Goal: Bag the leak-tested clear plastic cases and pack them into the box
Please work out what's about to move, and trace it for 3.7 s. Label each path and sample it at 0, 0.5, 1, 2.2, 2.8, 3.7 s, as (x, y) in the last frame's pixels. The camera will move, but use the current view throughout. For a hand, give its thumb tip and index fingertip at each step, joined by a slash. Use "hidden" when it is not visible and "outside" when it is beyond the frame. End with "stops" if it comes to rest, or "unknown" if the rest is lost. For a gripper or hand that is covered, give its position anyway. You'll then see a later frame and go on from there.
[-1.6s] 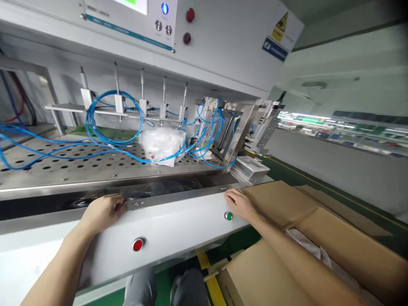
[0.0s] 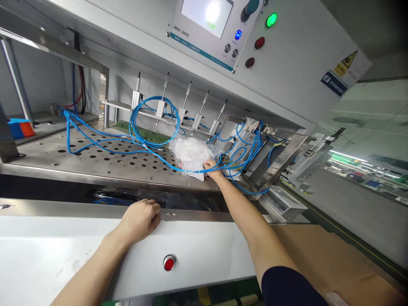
white translucent bag: hidden (197, 166) (243, 204) (248, 218) (247, 222) (257, 223)
left hand: (157, 213)/(153, 220) (156, 213)/(152, 219) (160, 216)/(152, 220) (231, 224)/(238, 196) (238, 230)/(231, 226) (233, 221)/(234, 221)
right hand: (204, 165)/(203, 167) (213, 168)/(216, 168) (259, 221)/(255, 213) (247, 263)/(240, 230) (257, 237)/(251, 244) (279, 240)/(272, 232)

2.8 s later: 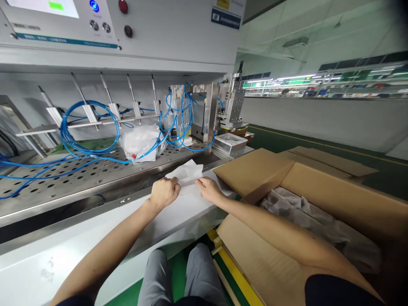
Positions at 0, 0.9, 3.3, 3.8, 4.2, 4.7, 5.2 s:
clear plastic case: (230, 139) (230, 139) (231, 137) (234, 144) (225, 159) (191, 184) (187, 181)
right hand: (197, 181)/(196, 187) (199, 175)/(200, 172) (236, 134)/(239, 135) (241, 151)/(243, 153) (234, 168)/(237, 171) (203, 186)/(209, 187) (197, 184)/(202, 185)

